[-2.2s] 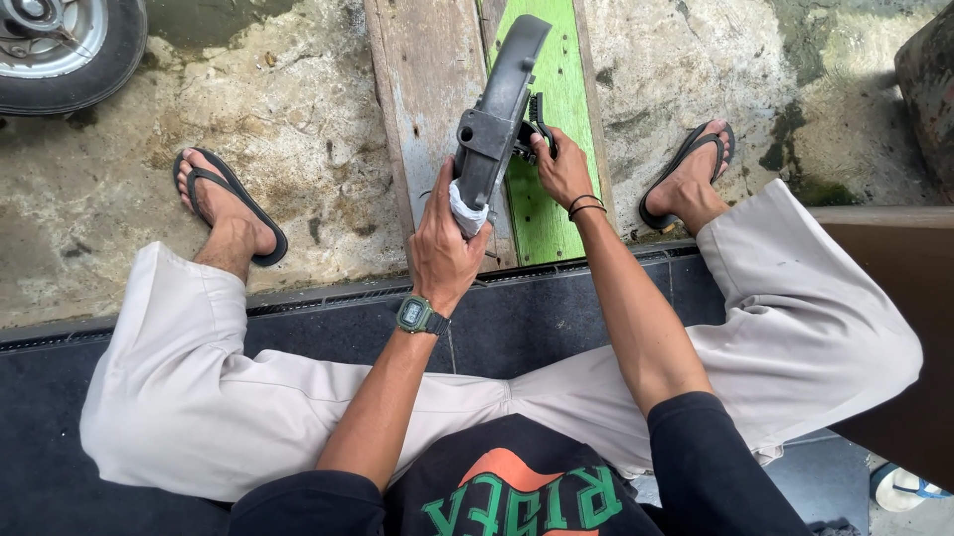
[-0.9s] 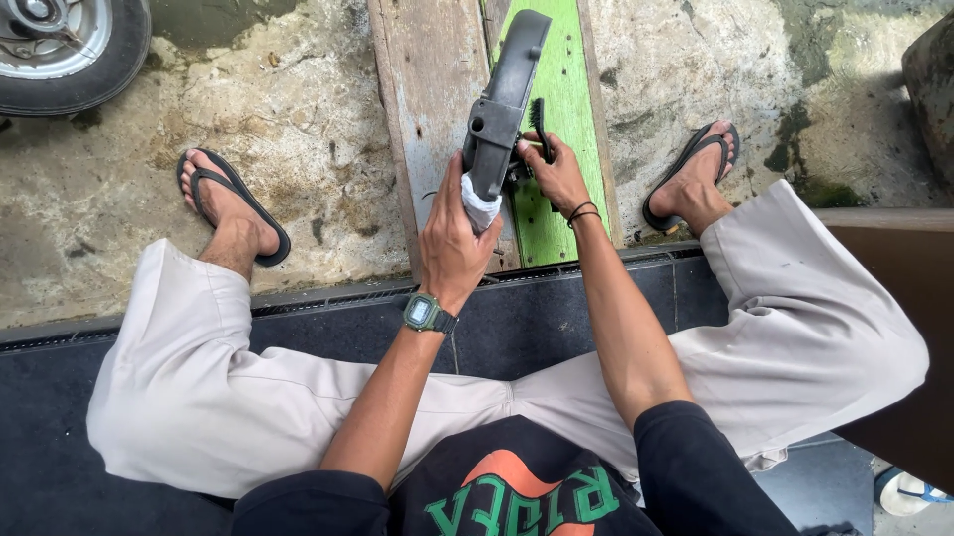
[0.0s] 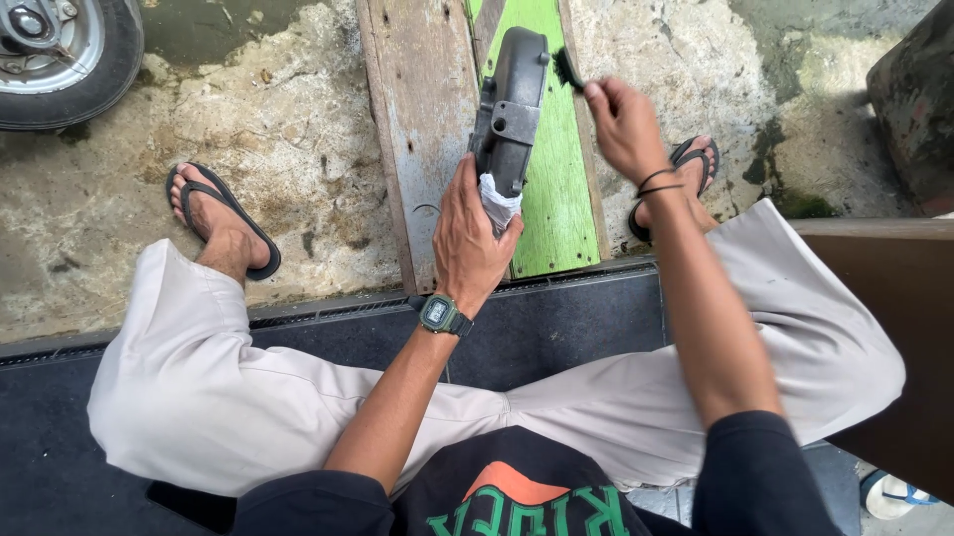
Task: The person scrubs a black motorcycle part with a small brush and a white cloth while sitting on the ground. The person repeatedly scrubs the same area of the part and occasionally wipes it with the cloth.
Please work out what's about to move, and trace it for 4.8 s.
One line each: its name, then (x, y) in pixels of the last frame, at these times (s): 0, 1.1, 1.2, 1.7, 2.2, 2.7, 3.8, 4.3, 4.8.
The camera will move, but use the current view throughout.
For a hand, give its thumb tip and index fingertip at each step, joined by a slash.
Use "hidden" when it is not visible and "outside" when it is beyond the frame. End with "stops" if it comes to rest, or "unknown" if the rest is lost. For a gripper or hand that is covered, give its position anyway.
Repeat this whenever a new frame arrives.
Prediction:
small black brush: (601, 100) (600, 102) (589, 125) (606, 60) (579, 55) (588, 40) (580, 28) (555, 48) (565, 40)
right hand: (587, 90)/(578, 108) (565, 110)/(584, 103) (550, 139)/(574, 123) (560, 106)/(568, 86) (526, 79)/(554, 94) (538, 79)/(567, 93) (534, 42)/(564, 58) (496, 95)/(530, 105) (513, 70)/(538, 80)

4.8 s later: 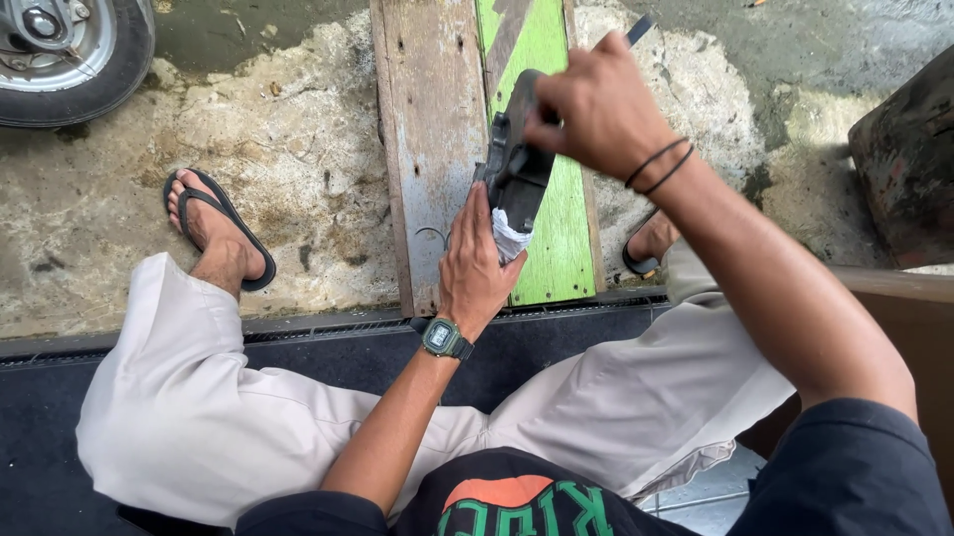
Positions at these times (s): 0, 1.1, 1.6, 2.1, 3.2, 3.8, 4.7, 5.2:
small black brush: (584, 89) (612, 89) (586, 119) (584, 154) (584, 144) (601, 127) (591, 160) (605, 155)
right hand: (531, 113)/(555, 125) (557, 108)/(586, 124) (536, 142)/(568, 153) (539, 176)/(555, 183) (530, 170)/(558, 178) (540, 152)/(570, 157) (537, 176)/(562, 183) (551, 164)/(572, 174)

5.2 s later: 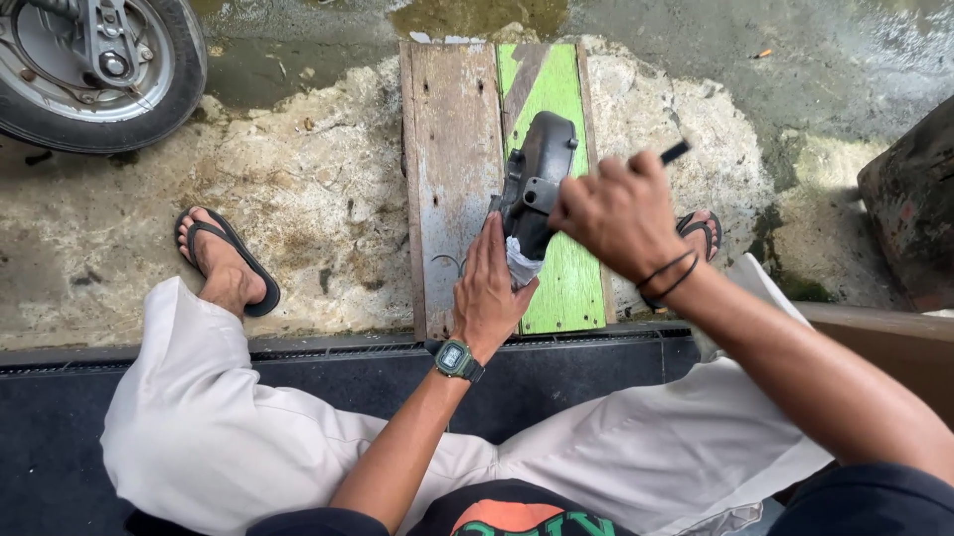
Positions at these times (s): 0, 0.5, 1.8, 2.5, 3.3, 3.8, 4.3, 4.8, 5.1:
small black brush: (614, 191) (618, 178) (619, 176) (593, 205) (600, 204) (618, 188) (623, 179) stops
right hand: (563, 197)/(583, 207) (569, 189)/(590, 200) (568, 188)/(589, 195) (554, 207)/(572, 217) (550, 216)/(571, 221) (567, 196)/(586, 204) (573, 183)/(593, 198) (573, 180)/(598, 192) (563, 194)/(593, 201)

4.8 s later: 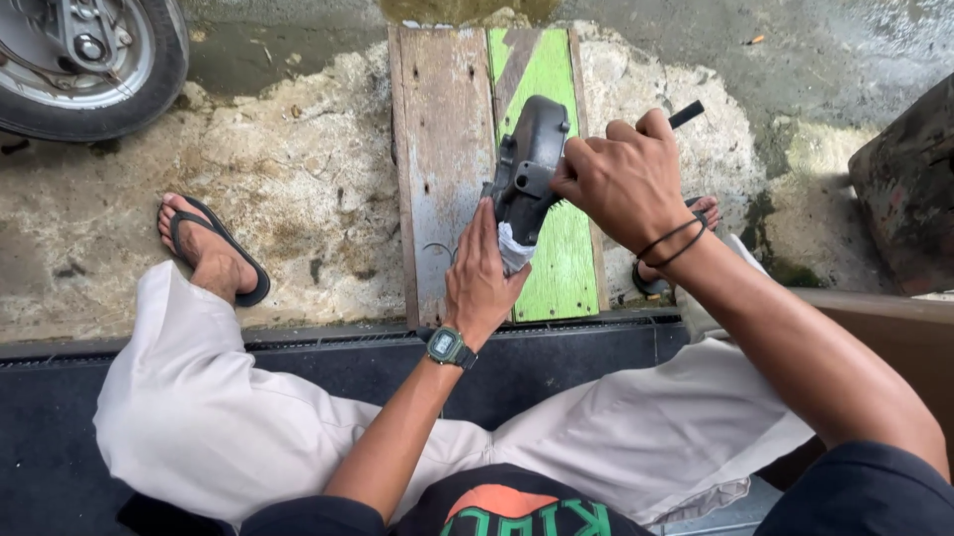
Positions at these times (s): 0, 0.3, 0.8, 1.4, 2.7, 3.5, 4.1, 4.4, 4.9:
small black brush: (620, 156) (615, 160) (624, 141) (616, 126) (616, 119) stops
right hand: (563, 163)/(588, 175) (553, 178)/(583, 185) (574, 139)/(597, 158) (556, 129)/(589, 152) (567, 127)/(592, 143) (556, 140)/(584, 153) (561, 119)/(589, 138) (558, 138)/(583, 154) (562, 132)/(585, 150)

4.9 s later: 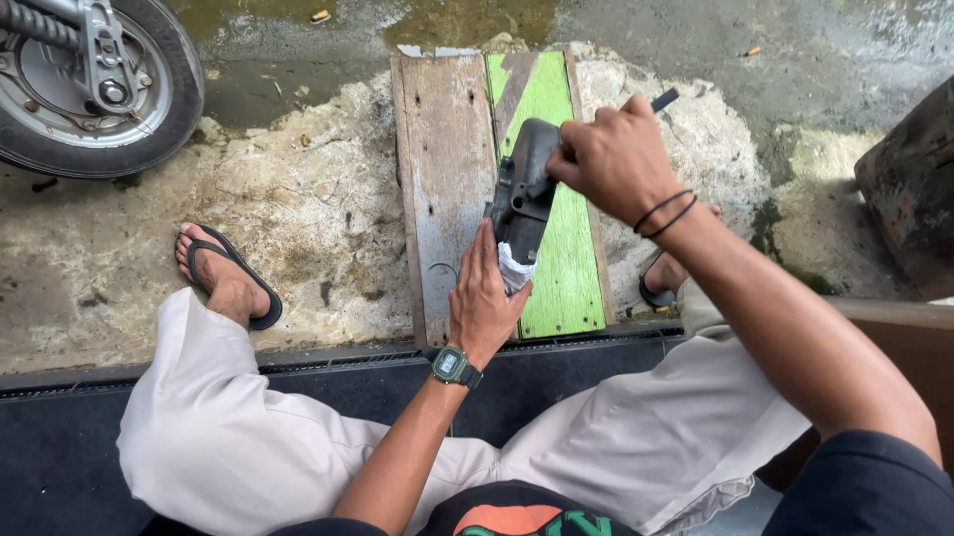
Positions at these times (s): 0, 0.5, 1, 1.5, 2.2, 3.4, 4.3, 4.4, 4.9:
small black brush: (604, 140) (598, 149) (573, 162) (572, 159) (592, 144) (588, 151) (600, 131) stops
right hand: (557, 153)/(580, 169) (534, 165)/(568, 181) (520, 178)/(548, 193) (522, 175)/(549, 183) (538, 156)/(565, 176) (536, 181)/(568, 188) (554, 152)/(578, 158) (551, 162)/(578, 170) (560, 147)/(587, 162)

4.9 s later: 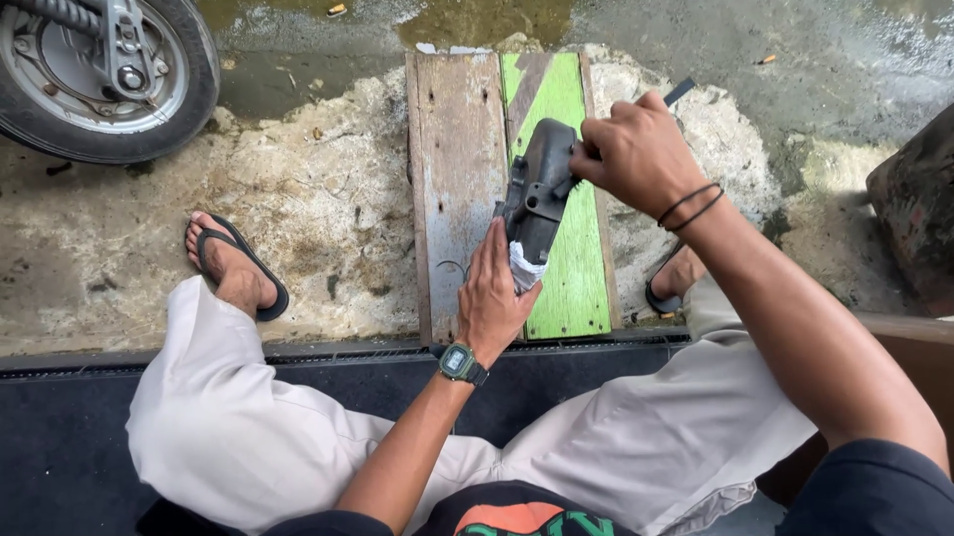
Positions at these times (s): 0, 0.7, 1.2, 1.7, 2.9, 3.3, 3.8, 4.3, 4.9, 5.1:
small black brush: (623, 137) (601, 162) (602, 168) (610, 155) (612, 144) stops
white cloth: (525, 266) (523, 268) (523, 268) (525, 267) (515, 280) (507, 283) (503, 278) (498, 278) (489, 309) (487, 310)
left hand: (537, 280)/(499, 219) (538, 281)/(499, 219) (537, 282)/(498, 218) (536, 280)/(498, 219) (523, 305)/(494, 264) (501, 304)/(479, 278) (475, 300)/(461, 282) (456, 297)/(440, 282) (442, 301)/(435, 293) (436, 291)/(430, 283)
right hand: (575, 149)/(603, 165) (553, 183)/(580, 196) (557, 186)/(579, 198) (561, 171)/(588, 182) (564, 152)/(588, 167) (566, 147)/(589, 162) stops

